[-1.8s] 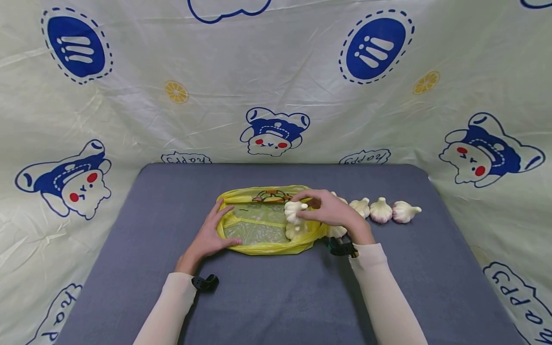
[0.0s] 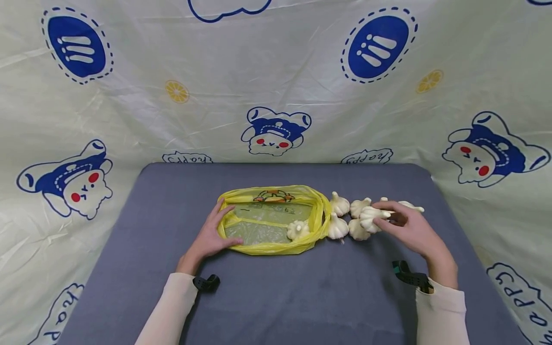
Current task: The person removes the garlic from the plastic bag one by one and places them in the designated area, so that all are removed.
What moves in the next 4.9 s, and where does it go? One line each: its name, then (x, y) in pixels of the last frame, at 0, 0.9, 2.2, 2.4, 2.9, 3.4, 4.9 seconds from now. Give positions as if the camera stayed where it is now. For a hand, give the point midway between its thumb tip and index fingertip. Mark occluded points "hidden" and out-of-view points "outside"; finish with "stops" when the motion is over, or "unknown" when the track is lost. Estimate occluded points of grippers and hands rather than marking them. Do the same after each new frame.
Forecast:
white garlic bulb: (372, 219) (386, 232) stops
right hand: (381, 212) (393, 223) (388, 224) (388, 224) (393, 216) (373, 208) (305, 215)

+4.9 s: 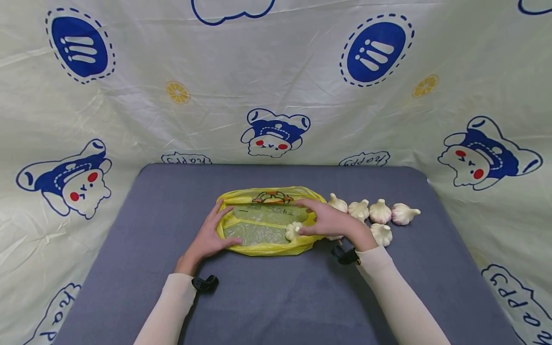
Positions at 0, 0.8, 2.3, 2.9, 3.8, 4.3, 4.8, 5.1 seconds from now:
white garlic bulb: (295, 231) (292, 232) (295, 222) (316, 210) (363, 212) (387, 215) (402, 221) (405, 227)
right hand: (304, 216) (298, 224) (301, 218) (322, 206) (372, 206) (395, 210) (412, 216) (414, 220)

